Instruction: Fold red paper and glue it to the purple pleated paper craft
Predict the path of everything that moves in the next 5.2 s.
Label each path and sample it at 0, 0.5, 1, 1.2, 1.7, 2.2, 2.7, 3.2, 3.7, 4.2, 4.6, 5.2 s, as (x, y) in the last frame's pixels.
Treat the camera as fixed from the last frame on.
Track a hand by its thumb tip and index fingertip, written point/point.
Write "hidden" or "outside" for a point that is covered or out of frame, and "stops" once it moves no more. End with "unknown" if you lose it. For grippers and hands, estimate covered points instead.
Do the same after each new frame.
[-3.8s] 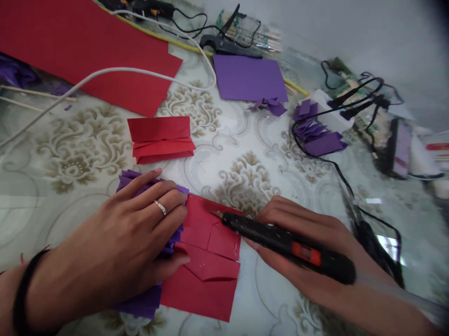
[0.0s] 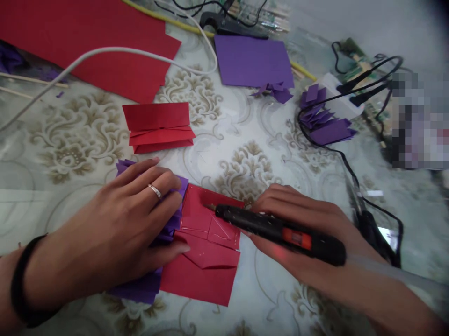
black hot glue gun: (281, 232) (257, 212) (301, 254) (323, 274) (335, 286) (250, 260) (278, 257) (320, 249) (324, 240) (328, 244) (323, 252) (337, 200)
left hand: (186, 232)/(176, 213) (187, 231)/(174, 214) (186, 233)/(175, 211) (186, 233)/(178, 209) (184, 233)/(177, 209) (186, 233)/(174, 214) (186, 233)/(175, 211) (185, 235)/(177, 211) (185, 233)/(177, 210) (185, 229)/(177, 206) (186, 241)/(179, 211) (174, 180)/(178, 155)
right hand: (250, 226)/(260, 236) (230, 209)/(250, 225) (268, 237)/(291, 261) (286, 253)/(304, 275) (286, 265)/(298, 277) (240, 250)/(244, 258) (255, 242)/(265, 260) (281, 239)/(301, 255) (285, 227)/(304, 245) (290, 230)/(301, 246) (285, 243)/(301, 258) (347, 210)/(340, 197)

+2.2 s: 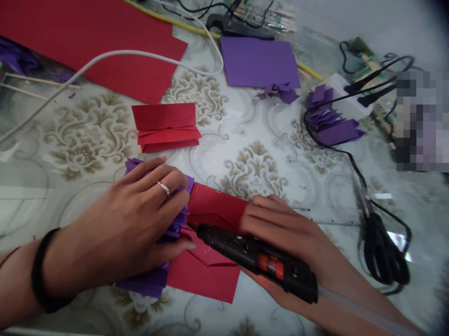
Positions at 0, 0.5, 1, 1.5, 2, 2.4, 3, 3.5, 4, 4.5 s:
black hot glue gun: (255, 259) (284, 255) (327, 249) (331, 240) (335, 245) (331, 252) (345, 201) (336, 191) stops
folded red paper piece: (167, 128) (167, 128) (167, 128) (167, 128) (167, 128) (167, 128) (167, 128) (171, 106) (326, 191) (281, 243)
left hand: (192, 231)/(181, 211) (192, 231)/(181, 209) (191, 232)/(184, 208) (191, 231)/(184, 208) (191, 227)/(183, 204) (193, 238)/(185, 209) (184, 177)/(187, 154) (152, 75)/(145, 85) unknown
right hand: (245, 248)/(250, 256) (261, 240)/(271, 259) (287, 239)/(308, 255) (291, 227)/(311, 245) (296, 231)/(308, 247) (291, 243)/(307, 258) (355, 212)/(348, 199) (421, 210)/(378, 189) (294, 226)/(336, 169) (286, 256)/(292, 220)

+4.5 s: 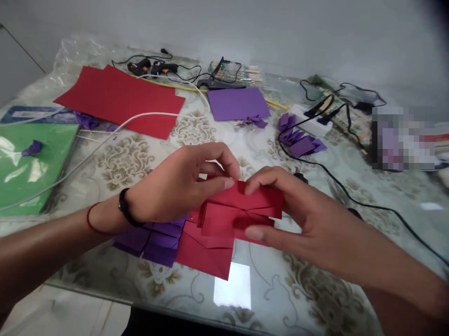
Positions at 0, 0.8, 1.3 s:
folded red paper piece: (240, 211) (227, 210) (236, 201)
left hand: (232, 181)/(236, 182) (178, 204)/(187, 200) (184, 221)/(190, 200)
right hand: (241, 216)/(245, 198) (223, 208)/(220, 201) (229, 205)/(228, 192)

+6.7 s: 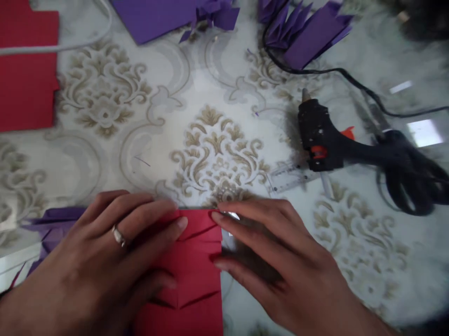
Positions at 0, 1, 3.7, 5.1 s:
folded red paper piece: (184, 241) (176, 242) (175, 236) (174, 263)
right hand: (218, 249)/(212, 220) (209, 245)/(202, 215) (218, 281)/(188, 252) (185, 233)/(193, 248)

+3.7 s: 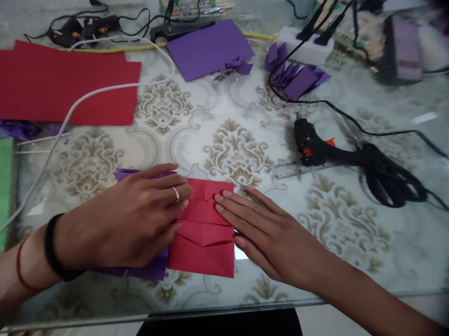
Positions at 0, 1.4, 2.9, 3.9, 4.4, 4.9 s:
folded red paper piece: (205, 201) (208, 208) (240, 203) (240, 201) (250, 219) (246, 223)
purple pleated paper craft with red base: (172, 226) (171, 229) (196, 223) (198, 226) stops
right hand: (235, 234)/(214, 209) (216, 191)/(221, 200) (250, 184)/(257, 191) (241, 182)/(250, 194) (253, 171)/(262, 183) (255, 170)/(262, 182)

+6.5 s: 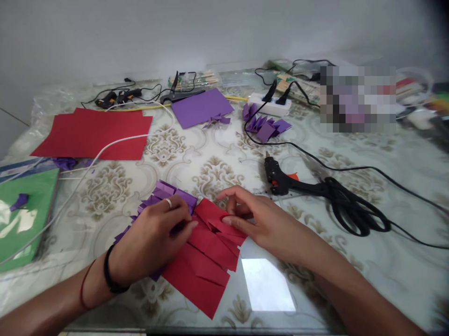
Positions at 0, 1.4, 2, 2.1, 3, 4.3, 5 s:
left hand: (192, 220)/(192, 228) (188, 213)/(188, 226) (196, 221)/(186, 228) (196, 217)/(188, 225) (104, 159)/(102, 182) (193, 239)/(208, 230) (209, 261)/(211, 231)
right hand: (224, 216)/(215, 203) (222, 219)/(215, 210) (225, 220)/(213, 209) (226, 220)/(213, 208) (216, 223)/(201, 216) (221, 283)/(212, 239) (226, 280)/(217, 237)

